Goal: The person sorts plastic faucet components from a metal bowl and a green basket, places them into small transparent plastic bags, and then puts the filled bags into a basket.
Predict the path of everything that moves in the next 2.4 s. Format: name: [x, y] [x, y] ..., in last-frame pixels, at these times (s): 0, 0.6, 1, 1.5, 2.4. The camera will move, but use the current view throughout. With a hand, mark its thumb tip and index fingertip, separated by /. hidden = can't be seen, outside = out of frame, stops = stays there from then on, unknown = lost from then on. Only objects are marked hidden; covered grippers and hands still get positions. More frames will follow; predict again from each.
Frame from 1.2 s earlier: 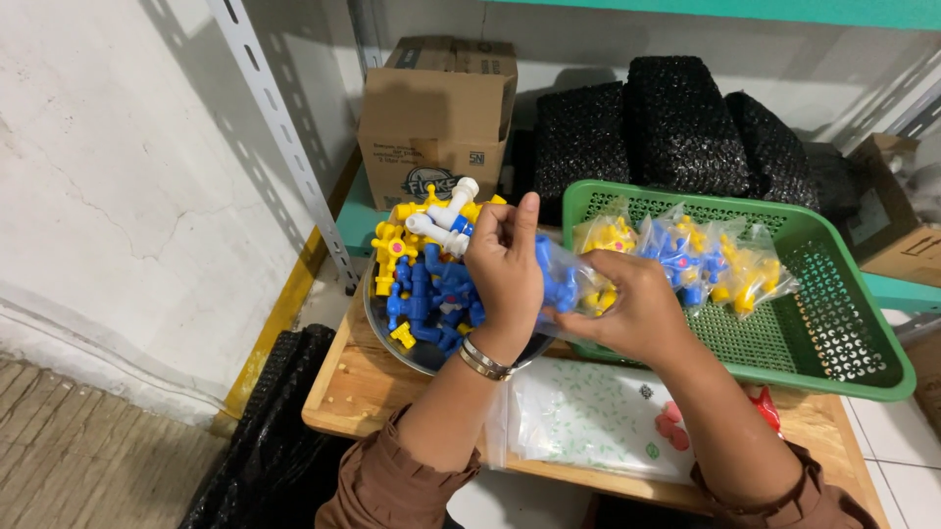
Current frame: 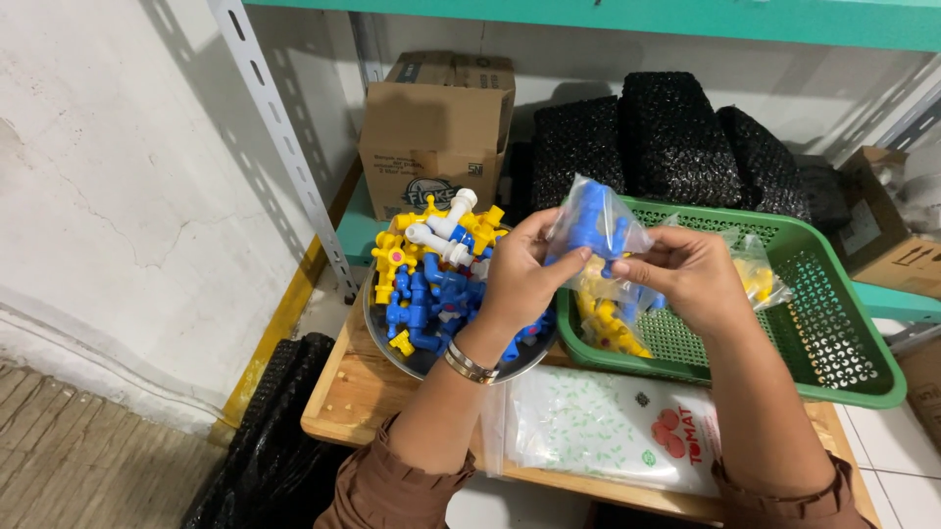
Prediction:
blue plastic faucet in a clear bag: [593, 228] [593, 236] [600, 261] [578, 270] [771, 212]
left hand: [594, 255]/[578, 216] [587, 250]/[566, 221] [580, 243]/[569, 224] [569, 232]/[566, 232] [730, 283]/[736, 285]
right hand: [612, 274]/[621, 245] [632, 245]/[642, 236] [609, 277]/[597, 217] [579, 291]/[578, 255] [762, 216]/[797, 201]

